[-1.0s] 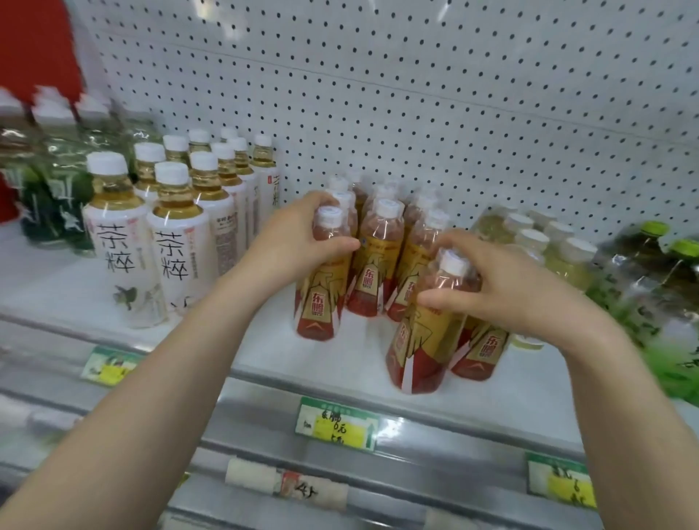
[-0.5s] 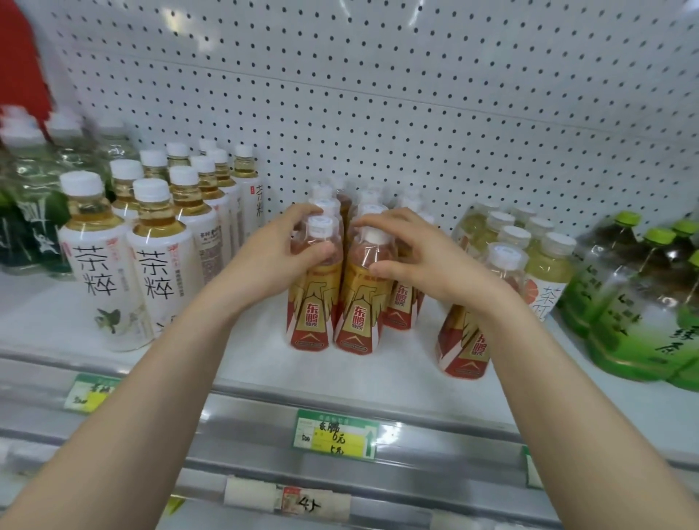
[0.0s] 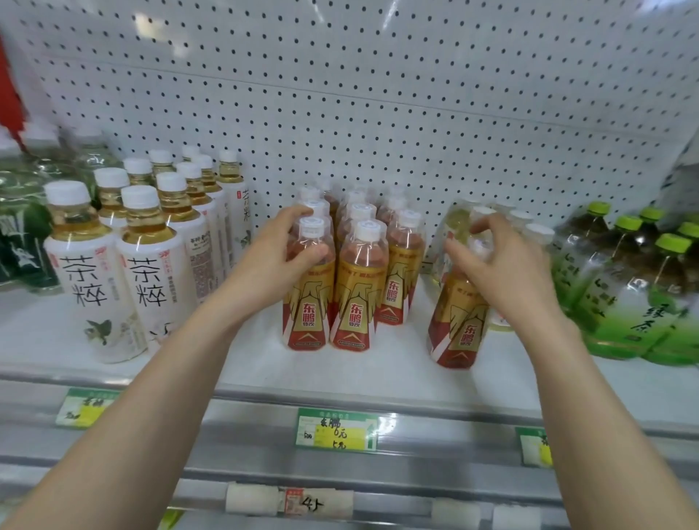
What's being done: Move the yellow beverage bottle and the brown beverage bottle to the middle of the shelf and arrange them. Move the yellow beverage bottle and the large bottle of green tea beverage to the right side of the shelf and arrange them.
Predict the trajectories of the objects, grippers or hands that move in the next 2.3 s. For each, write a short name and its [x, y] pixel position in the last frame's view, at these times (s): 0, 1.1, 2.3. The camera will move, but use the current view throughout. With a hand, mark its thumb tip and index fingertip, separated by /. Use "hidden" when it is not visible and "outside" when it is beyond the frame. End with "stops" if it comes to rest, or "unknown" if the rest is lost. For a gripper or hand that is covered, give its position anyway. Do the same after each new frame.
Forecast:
small red and gold drink bottle: [464, 307] [403, 290] [407, 292]
small red and gold drink bottle: [308, 287] [307, 285] [326, 285]
left hand: [327, 242]/[312, 203] [340, 289]/[298, 226] [524, 290]/[517, 219]
right hand: [443, 240]/[469, 229] [394, 253]/[417, 222] [618, 292]/[673, 230]

